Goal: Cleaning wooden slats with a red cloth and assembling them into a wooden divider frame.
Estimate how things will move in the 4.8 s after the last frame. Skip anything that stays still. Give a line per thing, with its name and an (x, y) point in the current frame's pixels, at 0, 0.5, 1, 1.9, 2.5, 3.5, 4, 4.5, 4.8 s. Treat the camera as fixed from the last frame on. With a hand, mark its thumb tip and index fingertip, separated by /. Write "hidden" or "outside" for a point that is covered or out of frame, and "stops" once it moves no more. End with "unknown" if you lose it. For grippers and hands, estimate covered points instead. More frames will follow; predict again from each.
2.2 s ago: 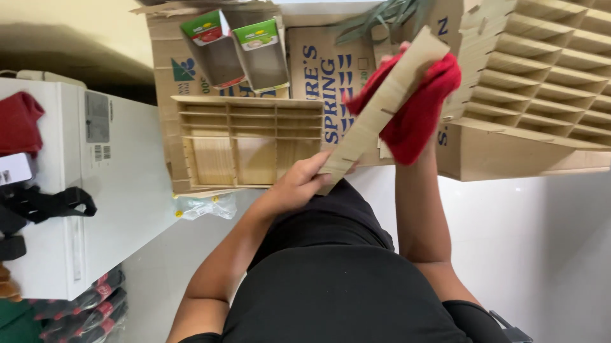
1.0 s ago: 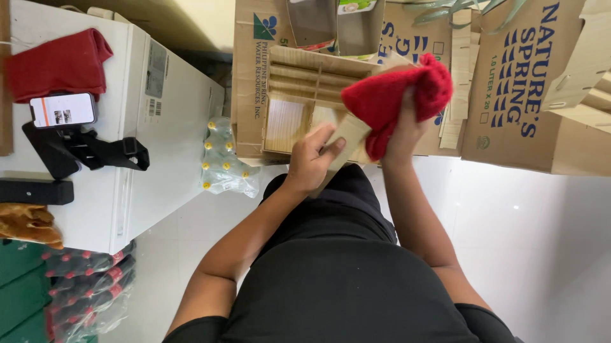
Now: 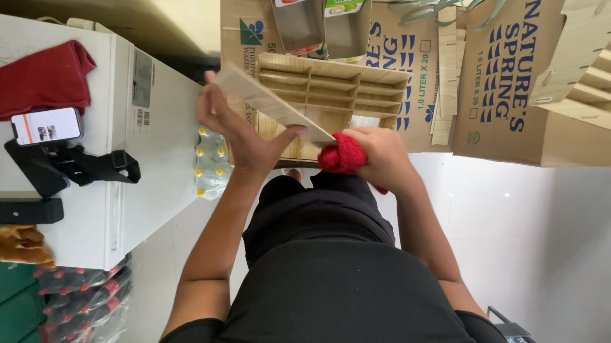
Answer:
red cloth: (342, 154) (357, 136) (348, 128) (400, 146) (418, 159) (534, 147) (491, 124) (555, 67) (439, 127)
notched wooden slat: (272, 107) (308, 116) (309, 120) (325, 126) (329, 125) (314, 110) stops
notched wooden slat: hidden hidden hidden hidden hidden (447, 82) (455, 98) (518, 46) (445, 18)
left hand: (299, 121)/(214, 84) (280, 111)/(279, 92) (270, 120)/(280, 114) (326, 126)/(329, 123) (372, 128)/(375, 118) (424, 123)/(427, 108) (438, 117)/(434, 106) (474, 100)/(462, 106) (412, 59)/(429, 68)
right hand: (343, 162)/(337, 139) (365, 139)/(361, 126) (357, 126)/(351, 113) (393, 148)/(402, 125) (416, 162)/(423, 141) (516, 144)/(550, 134) (483, 124)/(494, 105) (518, 74)/(563, 37) (429, 161)/(437, 121)

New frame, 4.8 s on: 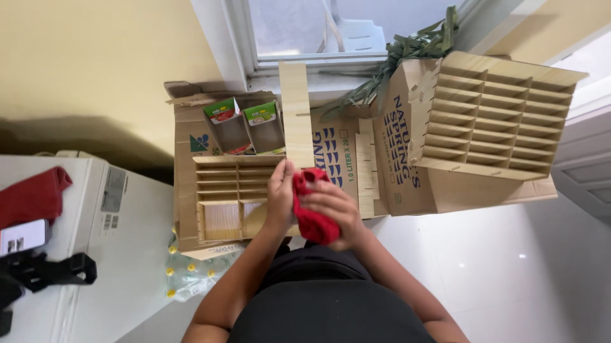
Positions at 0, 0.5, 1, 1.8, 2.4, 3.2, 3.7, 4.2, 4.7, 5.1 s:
red cloth: (313, 207) (334, 238) (433, 231) outside outside (461, 331) (487, 287) (439, 239) (405, 255) (359, 237)
notched wooden slat: (298, 138) (344, 180) (422, 207) outside outside (478, 306) (440, 276) (388, 265) (367, 247) (336, 241)
left hand: (291, 164)/(306, 167) (318, 189)/(339, 201) (391, 237)/(397, 228) outside outside (460, 321)/(459, 313) (401, 275)/(397, 288) (372, 306)/(372, 276) (349, 279)/(340, 258) (308, 274)/(319, 267)
right hand: (315, 234)/(308, 203) (328, 261)/(327, 231) (410, 230)/(431, 215) outside outside (456, 325)/(452, 316) (487, 298)/(483, 254) (437, 240)/(432, 218) (379, 262)/(394, 230) (346, 241)/(359, 225)

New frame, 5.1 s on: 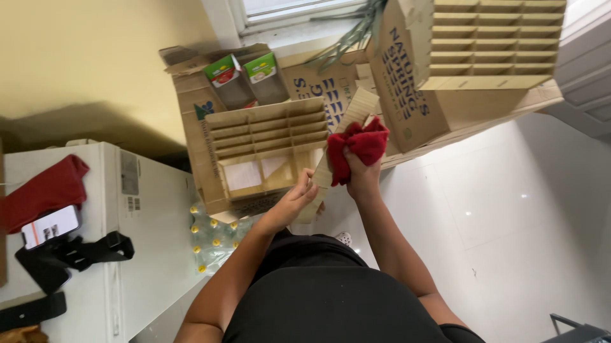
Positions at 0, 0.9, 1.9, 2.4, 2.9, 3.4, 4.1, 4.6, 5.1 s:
red cloth: (357, 147) (325, 165) (297, 190) (290, 191) (288, 195) (286, 195) (289, 199) (310, 196) (339, 183)
notched wooden slat: (336, 152) (265, 156) (268, 176) (268, 177) (266, 180) (261, 182) (268, 180) (257, 183) (264, 176)
left hand: (313, 182)/(323, 180) (226, 175)/(230, 163) (236, 180)/(248, 172) (241, 185)/(252, 172) (250, 192)/(253, 175) (214, 190)/(212, 183) (227, 196)/(220, 188) (294, 173)/(298, 162) (314, 165)/(316, 155)
right hand: (345, 152)/(355, 136) (309, 165)/(321, 146) (288, 199)/(295, 165) (289, 203)/(288, 167) (292, 209)/(288, 168) (288, 209)/(284, 171) (293, 210)/(288, 181) (306, 206)/(310, 182) (339, 193)/(335, 169)

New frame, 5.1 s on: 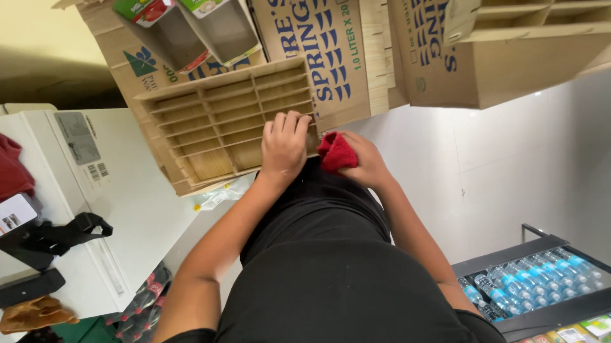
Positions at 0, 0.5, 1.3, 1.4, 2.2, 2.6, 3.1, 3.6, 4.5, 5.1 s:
red cloth: (337, 152) (456, 111) (392, 100) (378, 93) (350, 71) (320, 77) (333, 73) (227, 160) (233, 175) (350, 155)
notched wooden slat: (246, 142) (183, 188) stops
notched wooden slat: hidden (380, 38) (362, 34) (350, 37) (307, 124) (283, 139) (271, 141) (199, 135) (147, 120) (243, 155)
left hand: (307, 133)/(309, 122) (393, 93)/(377, 64) (374, 73)/(370, 51) (355, 82)/(346, 49) (293, 160)/(299, 147) (255, 172)/(277, 155) (245, 181)/(242, 170) (209, 196)/(189, 170) (190, 164)/(168, 136) (225, 171)/(230, 158)
right hand: (336, 165)/(333, 135) (433, 105)/(466, 91) (384, 106)/(384, 84) (369, 95)/(375, 69) (351, 69)/(338, 38) (303, 97)/(306, 73) (315, 84)/(328, 53) (218, 187)/(209, 136) (232, 192)/(226, 171) (338, 154)/(356, 142)

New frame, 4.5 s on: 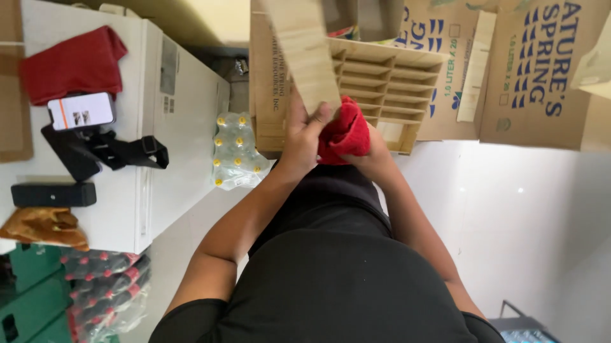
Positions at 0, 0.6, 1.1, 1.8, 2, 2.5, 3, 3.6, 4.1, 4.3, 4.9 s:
red cloth: (345, 131) (446, 155) (418, 160) (369, 152) (363, 155) (342, 161) (404, 158) (514, 153) (513, 137) (511, 127) (465, 123)
notched wooden slat: (305, 52) (369, 113) (363, 116) (360, 119) (358, 120) (357, 118) (374, 111) (448, 100) stops
notched wooden slat: (476, 67) (476, 67) (476, 67) (476, 67) (476, 67) (476, 67) (476, 67) (485, 66) (455, 87) (449, 89) (472, 70)
left hand: (324, 104)/(308, 74) (335, 126)/(349, 115) (329, 120)/(350, 116) (331, 124)/(352, 119) (332, 127)/(348, 119) (312, 118)/(318, 116) (365, 127)/(373, 124) (464, 130)/(479, 106) (438, 130)/(439, 105) (432, 129)/(432, 101) (446, 116)/(447, 108)
right hand: (337, 146)/(339, 125) (437, 150)/(455, 146) (408, 156)/(420, 152) (362, 162)/(382, 126) (358, 168)/(377, 129) (343, 174)/(350, 133) (391, 155)/(414, 139) (496, 154)/(528, 139) (497, 143)/(522, 120) (490, 136)/(524, 110) (458, 131)/(478, 108)

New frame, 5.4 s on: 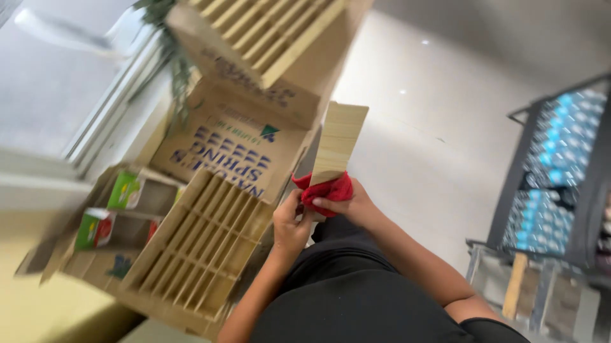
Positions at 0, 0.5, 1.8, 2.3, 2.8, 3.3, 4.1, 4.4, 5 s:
red cloth: (325, 193) (547, 186) outside (586, 268) (544, 253) (483, 244) (398, 272) (364, 320) (348, 281)
notched wooden slat: (334, 152) (505, 190) outside (594, 191) (530, 175) (423, 174) (331, 216) (323, 245) (318, 300)
left hand: (314, 203)/(313, 190) (452, 217)/(456, 206) (588, 269)/(576, 269) (579, 232)/(575, 226) (563, 215)/(543, 204) (474, 199)/(460, 199) (377, 263)/(390, 237) (347, 294)/(335, 272) (302, 342)/(293, 328)
right hand: (319, 202)/(316, 178) (542, 184)/(541, 161) outside (574, 278)/(593, 252) (534, 261)/(560, 246) (473, 249)/(491, 235) (404, 286)/(388, 260) (364, 329)/(351, 308) (350, 293)/(333, 261)

